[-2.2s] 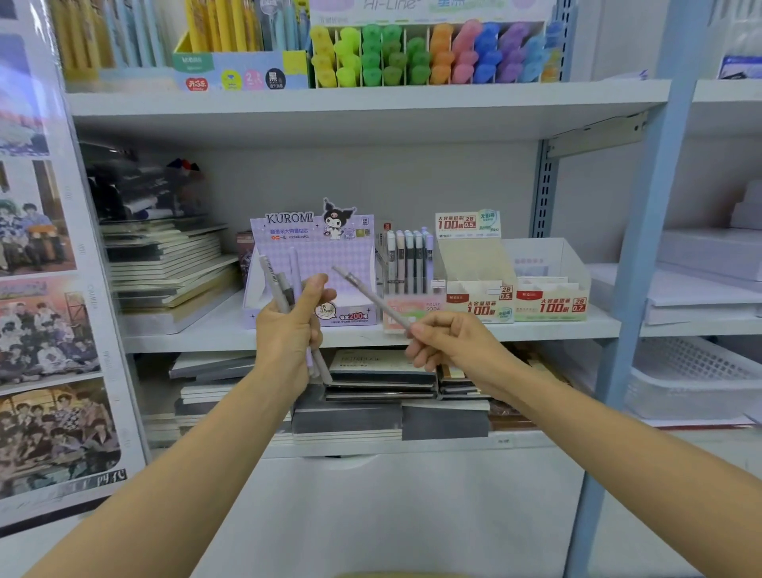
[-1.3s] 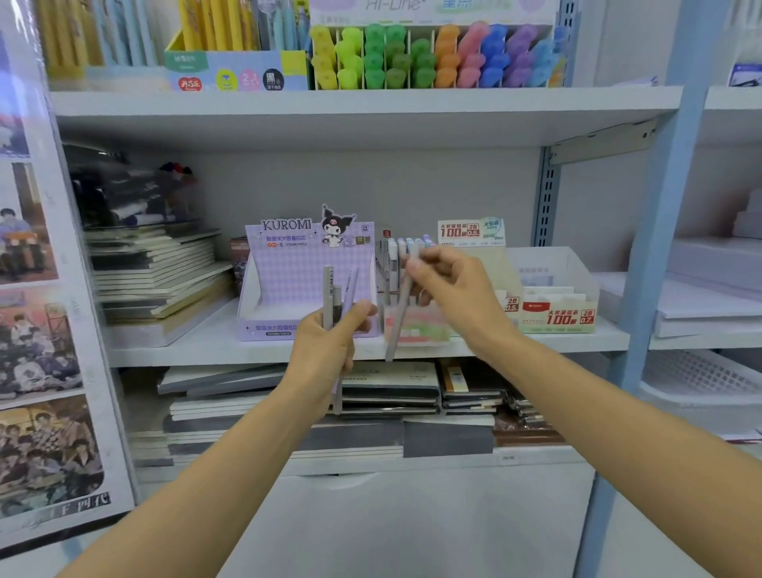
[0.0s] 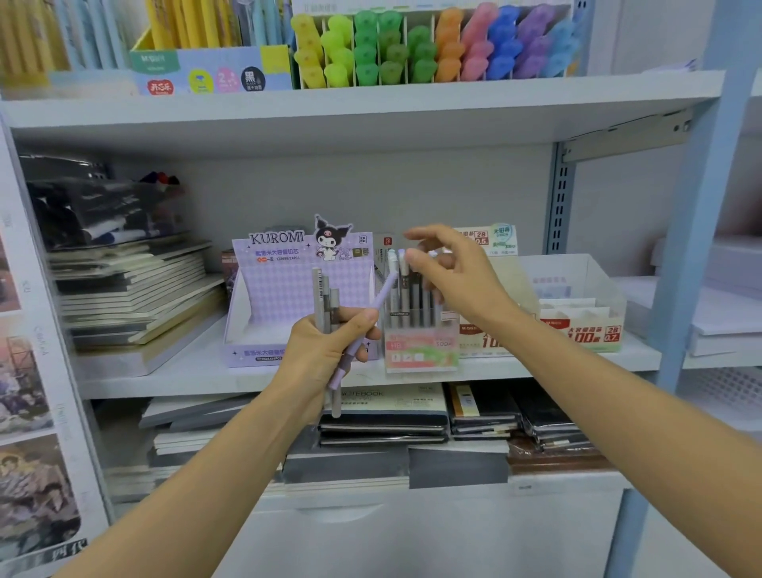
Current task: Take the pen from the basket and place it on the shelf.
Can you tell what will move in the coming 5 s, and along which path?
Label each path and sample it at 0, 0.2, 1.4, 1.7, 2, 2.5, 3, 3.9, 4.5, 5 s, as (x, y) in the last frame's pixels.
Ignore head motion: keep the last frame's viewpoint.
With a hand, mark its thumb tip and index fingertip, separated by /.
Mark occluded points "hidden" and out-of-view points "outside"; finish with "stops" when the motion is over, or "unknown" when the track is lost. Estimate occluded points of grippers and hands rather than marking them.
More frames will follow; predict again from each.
lavender pen: (363, 328) (376, 331) (451, 251) (430, 280) (426, 292) (416, 298) stops
gray pen: (336, 354) (342, 360) (355, 355) (363, 352) (359, 351) (365, 355) (399, 348) (439, 290) stops
gray pen: hidden hidden (346, 329) (352, 336) (349, 337) (354, 344) (378, 348) (372, 340) (371, 337) (379, 313)
gray pen: (321, 330) (331, 336) (338, 329) (342, 338) (339, 342) (343, 347) (363, 353) (351, 346) (353, 346) (358, 327)
left hand: (373, 311)/(370, 321) (388, 318)/(386, 323) (366, 310)/(383, 317) (371, 307)/(397, 316) (371, 304)/(394, 305) (380, 320)/(397, 324) (397, 316)/(424, 332) (379, 320)/(403, 331) (378, 320)/(401, 323) (385, 304)/(399, 301)
right hand: (407, 252)/(403, 239) (407, 286)/(399, 279) (472, 204)/(468, 210) (439, 245)/(440, 246) (429, 254)/(428, 253) (415, 265)/(415, 256) (403, 286)/(399, 292) (446, 249)/(439, 250) (447, 249)/(443, 256) (450, 254)/(443, 258)

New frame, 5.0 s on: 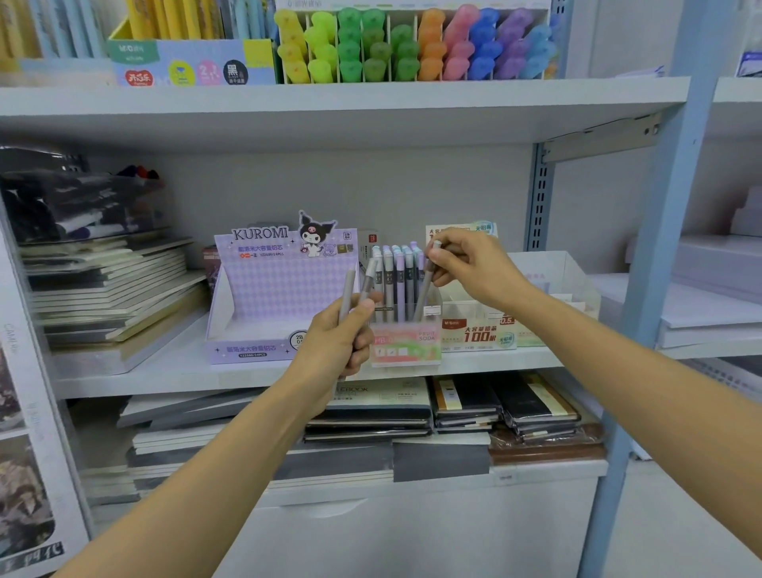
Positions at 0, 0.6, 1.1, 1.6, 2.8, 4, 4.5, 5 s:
gray pen: (363, 307) (374, 312) (391, 287) (402, 283) (421, 293) hidden hidden hidden
gray pen: (342, 322) (354, 328) (318, 339) (321, 345) (366, 326) (402, 337) (441, 255) (419, 286)
left hand: (369, 299)/(382, 296) (379, 303)/(382, 317) (359, 310)/(372, 315) (368, 321)/(368, 320) (368, 319)/(392, 316) (400, 312)/(403, 301) (394, 349)/(393, 290) (397, 364)/(392, 297)
right hand: (433, 250)/(427, 255) (408, 243)/(408, 228) (444, 245)/(443, 257) (434, 241)/(425, 238) (421, 266)/(423, 250) (396, 292)/(387, 278) (463, 226)/(456, 224) (422, 262)/(417, 243)

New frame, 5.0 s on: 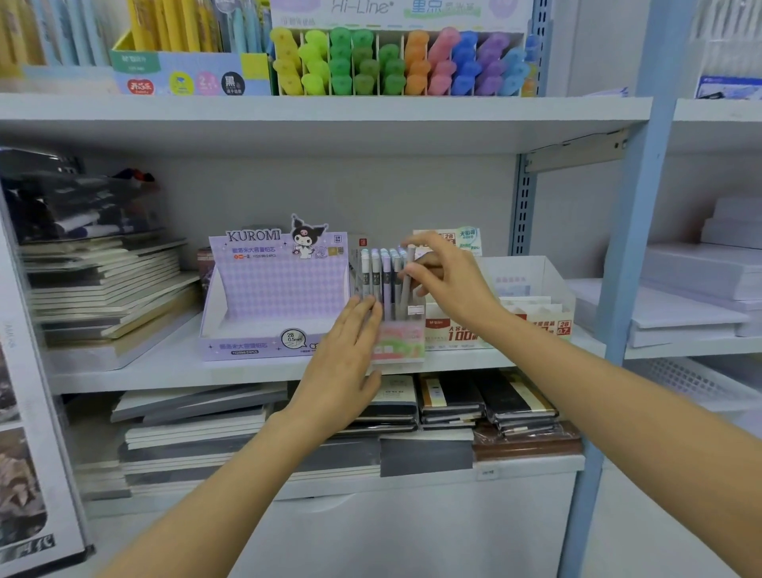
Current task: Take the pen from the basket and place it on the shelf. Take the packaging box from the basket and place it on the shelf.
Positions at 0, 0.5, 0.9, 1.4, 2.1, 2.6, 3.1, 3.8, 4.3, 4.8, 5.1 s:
purple Kuromi lead box: hidden hidden hidden hidden outside outside outside (324, 439) (291, 293) (245, 279) (243, 289)
purple Kuromi lead box: hidden hidden hidden hidden hidden outside outside (252, 473) (174, 375) (189, 324) (200, 322)
orange holographic box with black cap: hidden hidden hidden hidden hidden outside outside (222, 463) (136, 362) (143, 318) (157, 313)
left hand: (384, 360)/(379, 296) (377, 382)/(374, 316) outside outside outside outside outside (282, 460)/(276, 467) (193, 371)/(198, 369) (204, 319)/(196, 311) (210, 317)/(203, 307)
right hand: (408, 264)/(404, 246) (406, 293)/(402, 260) (367, 547)/(358, 548) outside outside outside outside (347, 409)/(345, 403) (324, 281)/(320, 268) (263, 264)/(259, 263) (254, 268)/(250, 268)

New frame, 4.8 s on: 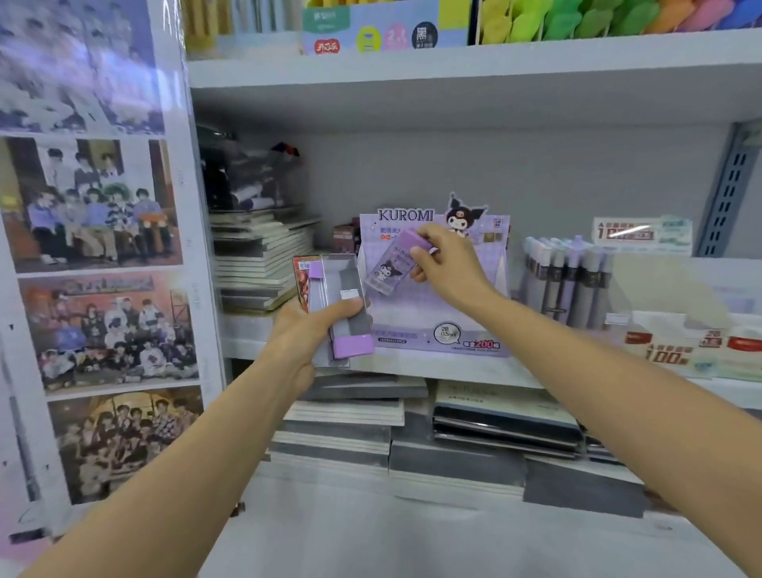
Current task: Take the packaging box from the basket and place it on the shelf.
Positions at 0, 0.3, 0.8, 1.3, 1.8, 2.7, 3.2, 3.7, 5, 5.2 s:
purple Kuromi lead box: (398, 262) (389, 272) (387, 272) (387, 279) hidden hidden (389, 274) stops
purple Kuromi lead box: (346, 306) (351, 304) (358, 317) (357, 318) (395, 288) (409, 275) (418, 254) (391, 279) hidden hidden
purple Kuromi lead box: (320, 310) (326, 302) (334, 314) (334, 319) (365, 317) (371, 328) (331, 320) (348, 312) (378, 321) (391, 298)
orange holographic box with black cap: (306, 296) (313, 291) (324, 300) (322, 303) (336, 297) (338, 296) (301, 293) (318, 302) (344, 303) (355, 320)
left hand: (363, 303)/(350, 292) (364, 300)/(352, 289) (370, 314)/(368, 302) (371, 312)/(367, 307) (394, 301)/(386, 297) (400, 312)/(386, 304) (338, 306)/(349, 307) (350, 301)/(358, 295) (377, 306)/(381, 303) (372, 283)/(395, 300)
right hand: (417, 248)/(411, 246) (402, 251)/(397, 251) (395, 253)/(385, 241) (402, 270)/(384, 243) (408, 256)/(412, 232) (414, 273)/(423, 243) (432, 237)/(436, 225) (396, 259)/(392, 247) (385, 273)/(382, 266) (401, 250)/(396, 252)

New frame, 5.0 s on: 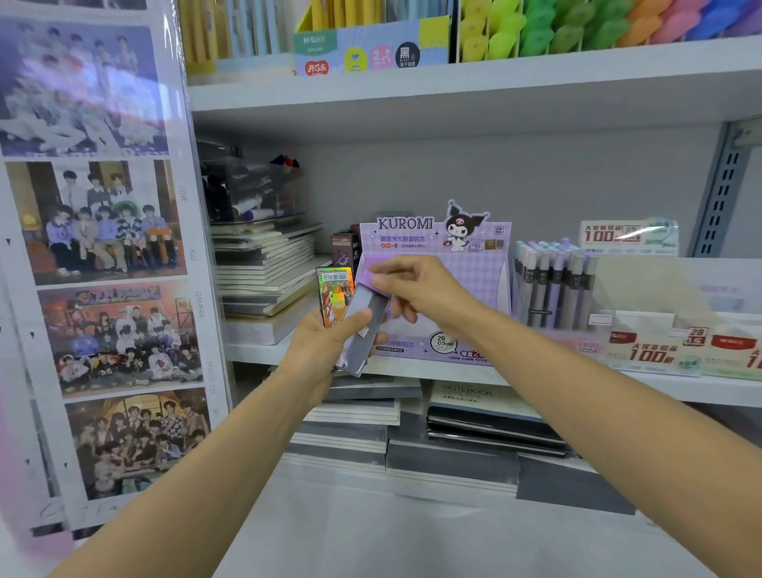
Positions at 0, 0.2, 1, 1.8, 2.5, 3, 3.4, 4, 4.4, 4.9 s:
purple Kuromi lead box: (363, 324) (370, 301) (397, 280) (382, 289) stops
orange holographic box with black cap: (337, 307) (348, 324) (321, 313) (332, 325) (382, 306) (421, 316) (439, 264) (414, 286) (418, 292) hidden
left hand: (368, 310)/(372, 307) (362, 289)/(385, 304) (335, 305)/(338, 309) (347, 321)/(348, 320) (371, 330)/(368, 322) (401, 298)/(374, 271) (410, 374)/(407, 321) (408, 374)/(408, 324) (398, 384)/(399, 336) outside
right hand: (376, 278)/(374, 271) (389, 257)/(385, 258) (406, 266)/(404, 248) (382, 274)/(384, 257) (406, 280)/(401, 256) (401, 285)/(385, 258) (450, 242)/(454, 229) (415, 268)/(413, 256) (418, 281)/(415, 251) outside

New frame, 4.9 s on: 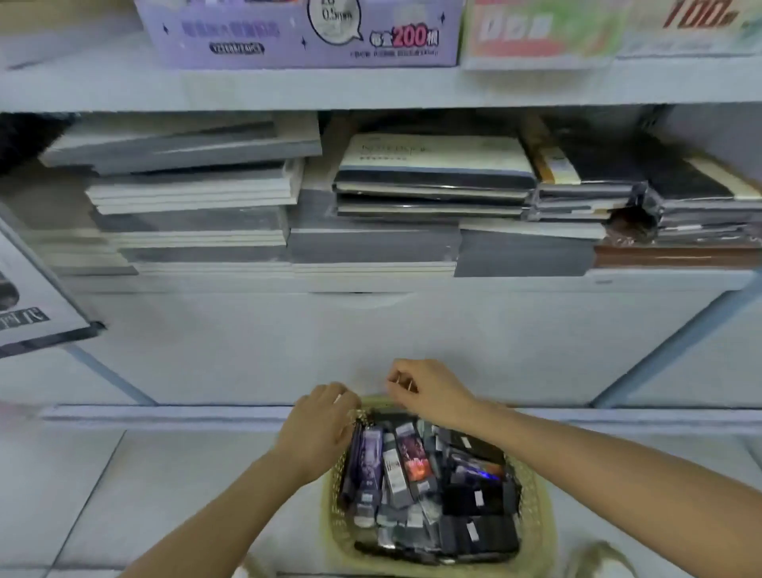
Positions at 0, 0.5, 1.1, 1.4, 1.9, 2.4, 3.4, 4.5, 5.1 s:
purple holographic box with black cap: (370, 465) (370, 465) (370, 465) (370, 465) (362, 468) (369, 459) (279, 353) outside outside
dark holographic picture box: (414, 456) (408, 466) (338, 463) (312, 473) (312, 475) (331, 460) (190, 380) outside outside
glossy black box: (351, 462) (351, 462) (351, 462) (351, 462) (353, 476) (349, 437) (226, 288) outside outside
left hand: (353, 415)/(364, 393) (355, 486)/(352, 450) (339, 440)/(342, 435) (320, 448)/(318, 451) (319, 451)/(319, 455) (363, 438)/(358, 430) (278, 275)/(272, 267) outside outside
right hand: (384, 384)/(387, 388) (404, 472)/(418, 440) (360, 445)/(359, 434) (336, 448)/(366, 423) (361, 459)/(355, 434) (365, 422)/(353, 386) (318, 314)/(327, 312) outside outside

